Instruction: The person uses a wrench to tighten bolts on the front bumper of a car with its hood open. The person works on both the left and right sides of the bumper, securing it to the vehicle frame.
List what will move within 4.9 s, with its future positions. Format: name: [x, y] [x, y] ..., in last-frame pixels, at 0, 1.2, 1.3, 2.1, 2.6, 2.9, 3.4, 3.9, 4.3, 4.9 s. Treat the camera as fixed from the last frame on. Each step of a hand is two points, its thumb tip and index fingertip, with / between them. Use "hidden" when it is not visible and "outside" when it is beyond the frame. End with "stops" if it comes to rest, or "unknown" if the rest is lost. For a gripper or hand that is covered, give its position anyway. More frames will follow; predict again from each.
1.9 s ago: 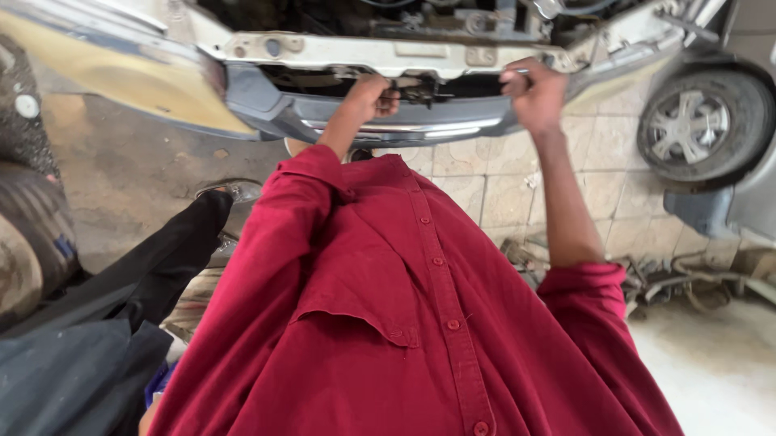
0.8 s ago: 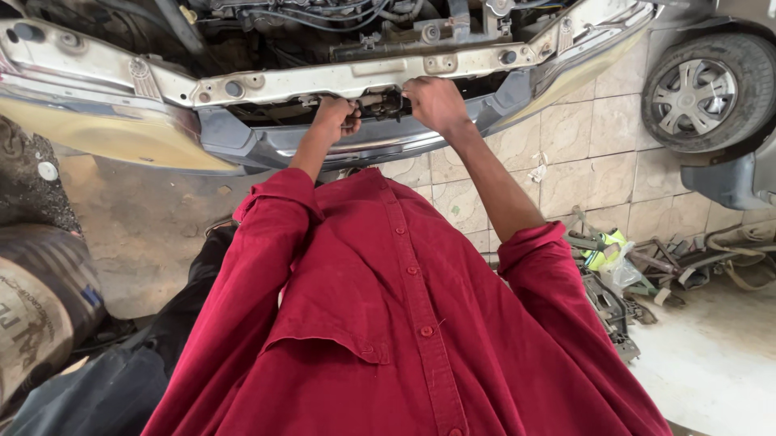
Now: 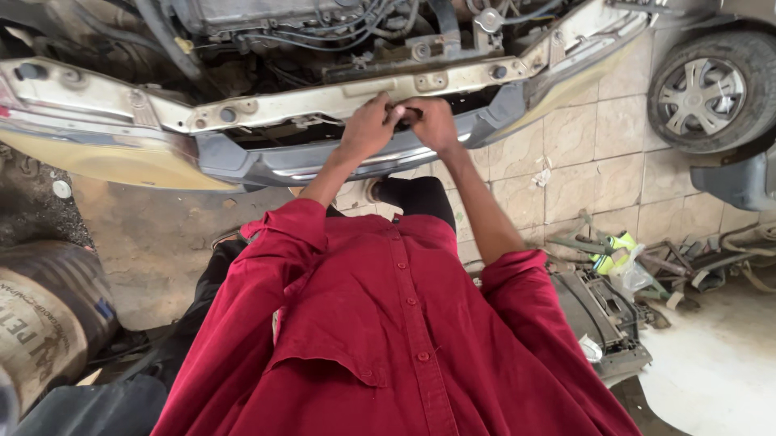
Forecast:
small silver wrench: hidden hidden hidden hidden [423, 96] [433, 75] [460, 157] [492, 125] [520, 97] [512, 87]
left hand: [405, 107]/[390, 106] [415, 103]/[401, 95] [417, 104]/[402, 97] [433, 102]/[409, 94] [229, 140]/[214, 114] [225, 119]/[217, 104] [219, 132]/[197, 104] [195, 116]/[187, 103] [210, 147]/[200, 111] [210, 148]/[195, 113]
right hand: [402, 109]/[397, 103] [404, 77]/[409, 85] [402, 79]/[410, 86] [410, 89]/[399, 96] [410, 87]/[414, 91] [426, 65]/[429, 77] [467, 149]/[457, 146] [523, 155]/[518, 152] [520, 97]/[516, 88] [509, 95]/[506, 92]

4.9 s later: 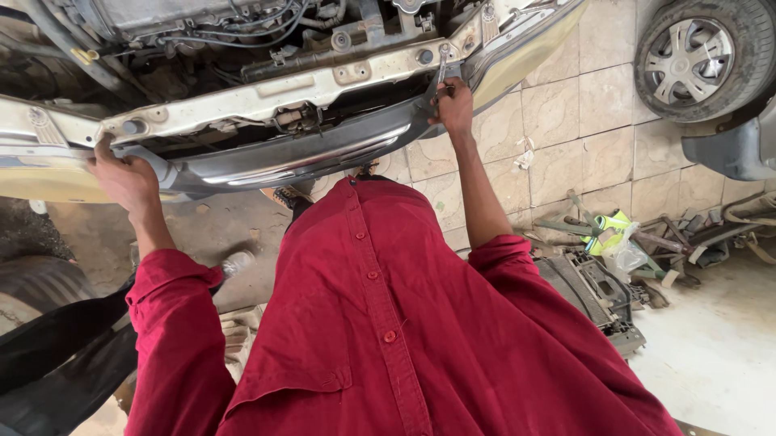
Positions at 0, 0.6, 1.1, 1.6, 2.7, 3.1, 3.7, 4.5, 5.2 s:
small silver wrench: [441, 70] [439, 68] [436, 71] [461, 86] [464, 60] [461, 61] [476, 64] [495, 54] [464, 54]
left hand: [122, 161]/[101, 126] [124, 156]/[101, 118] [112, 132]/[116, 137] [137, 159]/[101, 127] [142, 162]/[101, 125] [189, 164]/[174, 143] [427, 115]/[431, 92] [465, 53]/[466, 48] [462, 49]/[469, 58]
right hand: [438, 79]/[436, 76] [437, 65]/[425, 76] [432, 70]/[423, 84] [463, 89]/[462, 80] [474, 42]/[465, 42] [482, 41]/[468, 40] [488, 30]/[469, 48] [510, 54]/[500, 47] [488, 57]/[479, 57]

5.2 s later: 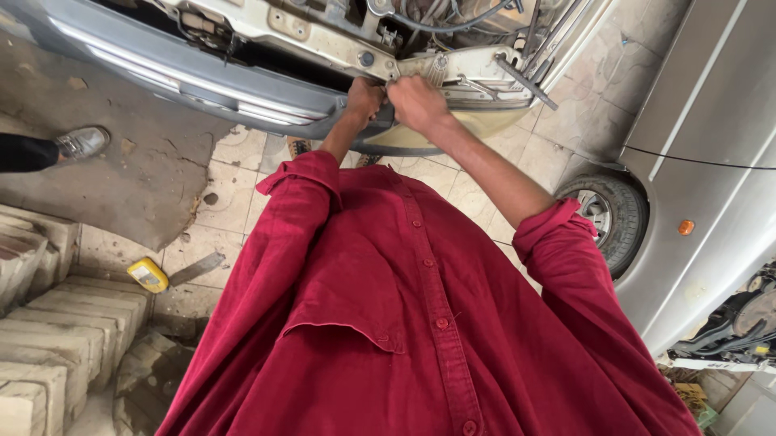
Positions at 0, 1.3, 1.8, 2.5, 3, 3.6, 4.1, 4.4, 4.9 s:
small silver wrench: [388, 85] [396, 93] [383, 85] [408, 99] [381, 82] [371, 76] [391, 86] [387, 90] [374, 75]
left hand: [388, 80]/[391, 92] [387, 81]/[398, 90] [389, 76]/[393, 89] [384, 78]/[395, 92] [373, 78]/[383, 82] [374, 67]/[381, 86] [367, 75]/[375, 81] [368, 80]/[378, 76] [377, 67]/[387, 82]
right hand: [406, 102]/[400, 97] [406, 98]/[412, 87] [395, 85]/[393, 81] [418, 105]/[426, 103] [390, 79]/[396, 71] [375, 72]/[382, 69] [404, 93]/[403, 88] [396, 98]/[395, 91] [382, 78]/[387, 75]

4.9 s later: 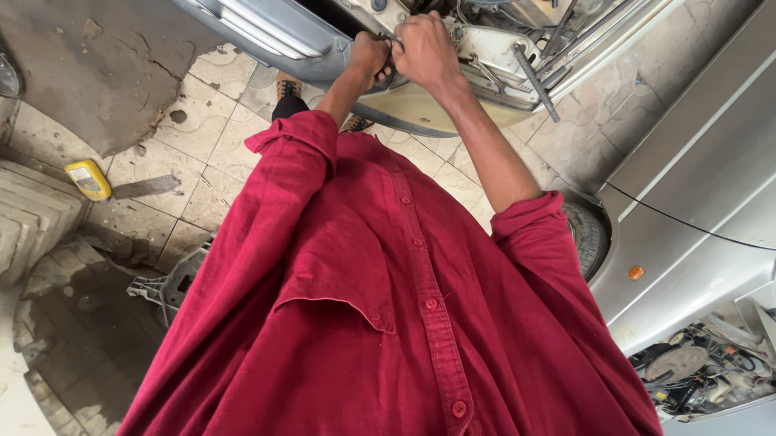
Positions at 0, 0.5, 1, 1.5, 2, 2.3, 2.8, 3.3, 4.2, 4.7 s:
small silver wrench: [389, 39] [394, 39] [413, 63] [406, 66] [407, 73] [396, 53] [406, 43] [422, 77] hidden hidden
left hand: [394, 32]/[400, 51] [395, 32]/[404, 53] [401, 36]/[402, 53] [391, 48]/[395, 54] [391, 64]/[394, 60] [388, 60]/[400, 53] [381, 71]/[395, 50] [386, 90]/[405, 62] [368, 61]/[381, 51] [366, 65]/[370, 62]
right hand: [396, 45]/[402, 43] [396, 42]/[403, 39] [419, 69]/[428, 71] [419, 77]/[421, 74] [419, 88]/[421, 81] [404, 52]/[407, 49] [406, 41]/[412, 36] [434, 86]/[437, 81] [376, 28]/[382, 20] [376, 34]/[377, 18]

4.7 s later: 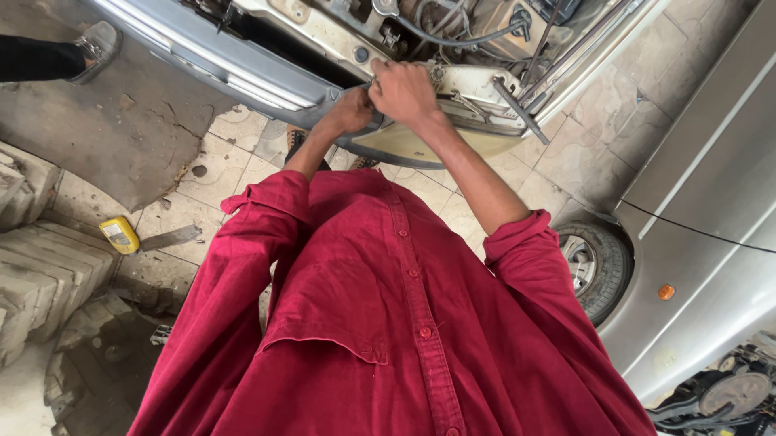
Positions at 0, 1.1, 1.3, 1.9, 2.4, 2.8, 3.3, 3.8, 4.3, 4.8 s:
small silver wrench: hidden [390, 108] [398, 107] [388, 88] [397, 95] [408, 103] [386, 84] [399, 87] [422, 98] [419, 96]
left hand: [371, 110]/[375, 107] [361, 133]/[373, 92] [366, 125]/[381, 95] [374, 114]/[385, 98] [384, 116]/[393, 106] [383, 125]/[385, 86] [382, 110]/[388, 90] [391, 116]/[402, 82] [400, 124]/[396, 78] [431, 95]/[430, 117]
right hand: [378, 82]/[378, 67] [400, 120]/[406, 120] [410, 119]/[413, 118] [394, 95]/[397, 93] [407, 100]/[412, 97] [418, 116]/[423, 113] [392, 88]/[397, 84] [400, 92]/[408, 87] [430, 106]/[438, 106] [438, 111]/[443, 102]

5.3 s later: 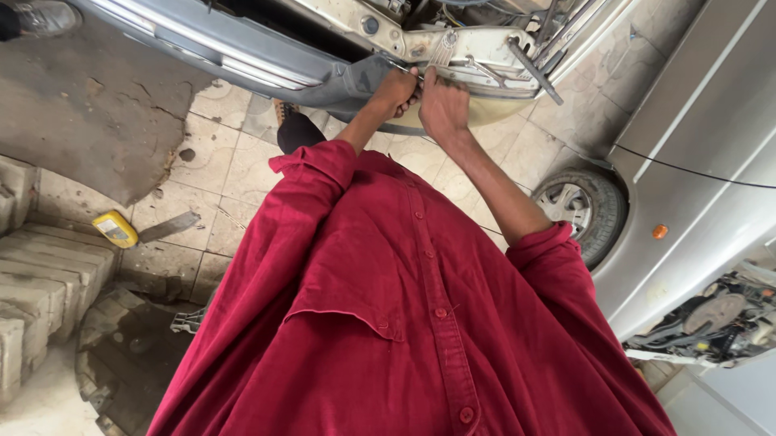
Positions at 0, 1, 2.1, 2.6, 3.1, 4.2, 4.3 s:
small silver wrench: [406, 70] [425, 75] [378, 59] [386, 65] [388, 58] hidden hidden
left hand: [422, 61]/[423, 88] [421, 69]/[420, 88] [385, 52]/[396, 66] [387, 64]/[399, 64] [384, 58]/[394, 57] [388, 39]/[399, 47] [390, 42]/[400, 48]
right hand: [429, 90]/[435, 68] [438, 79]/[438, 68] [394, 65]/[392, 61] [397, 70]/[398, 67] [388, 65]/[393, 58] [390, 52]/[389, 51] [392, 49]/[388, 51]

